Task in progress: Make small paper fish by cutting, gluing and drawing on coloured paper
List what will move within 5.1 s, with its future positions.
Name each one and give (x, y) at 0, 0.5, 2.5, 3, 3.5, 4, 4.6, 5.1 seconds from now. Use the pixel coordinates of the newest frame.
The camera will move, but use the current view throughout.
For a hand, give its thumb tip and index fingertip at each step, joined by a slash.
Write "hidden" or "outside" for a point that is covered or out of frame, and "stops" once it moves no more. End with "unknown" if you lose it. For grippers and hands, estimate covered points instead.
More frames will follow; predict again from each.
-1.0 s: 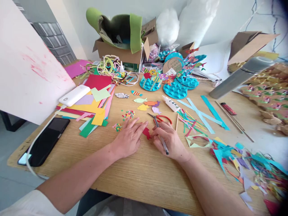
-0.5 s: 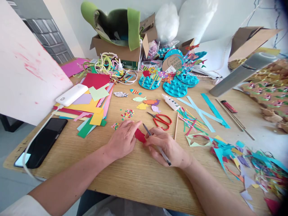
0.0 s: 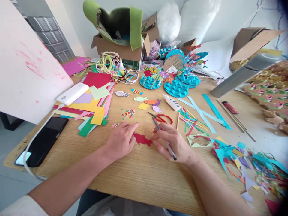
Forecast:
red paper fish: (142, 139) (144, 140) (145, 132) stops
grey pen: (165, 139) (164, 135) (167, 126) (162, 129) stops
left hand: (131, 133)/(140, 124) (131, 135)/(140, 131) (131, 141)/(142, 137) (131, 140)/(142, 138) stops
right hand: (155, 142)/(153, 143) (156, 137)/(153, 138) (172, 122)/(155, 119) (153, 128)/(156, 130) (151, 126)/(156, 129) stops

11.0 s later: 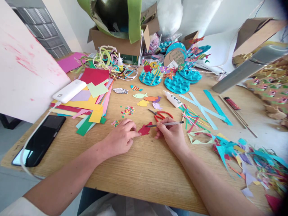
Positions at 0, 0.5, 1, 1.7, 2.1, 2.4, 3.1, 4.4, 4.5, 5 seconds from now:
right hand: (155, 121)/(160, 125) (153, 124)/(159, 127) (153, 126)/(159, 128) (152, 125)/(158, 128) (152, 126)/(158, 129) (152, 126)/(158, 129) (151, 126)/(157, 129) (156, 120)/(161, 124) stops

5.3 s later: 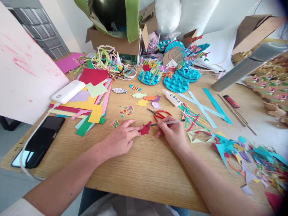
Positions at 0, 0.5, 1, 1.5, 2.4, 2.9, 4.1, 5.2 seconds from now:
right hand: (155, 120)/(160, 124) (155, 121)/(161, 125) (154, 122)/(160, 126) (155, 123)/(161, 126) (155, 125)/(160, 127) (155, 125)/(159, 127) (154, 127)/(159, 129) (157, 118)/(162, 123)

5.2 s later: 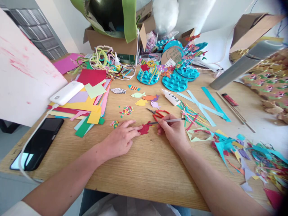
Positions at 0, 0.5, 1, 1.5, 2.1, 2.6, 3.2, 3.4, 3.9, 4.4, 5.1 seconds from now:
right hand: (156, 118)/(161, 123) (156, 118)/(161, 123) (156, 119)/(161, 124) (156, 121)/(161, 125) (156, 122)/(161, 125) (156, 123)/(161, 125) (155, 124)/(161, 126) (156, 124)/(161, 126) (155, 125)/(160, 127) (160, 120)/(164, 122) (158, 119)/(162, 122)

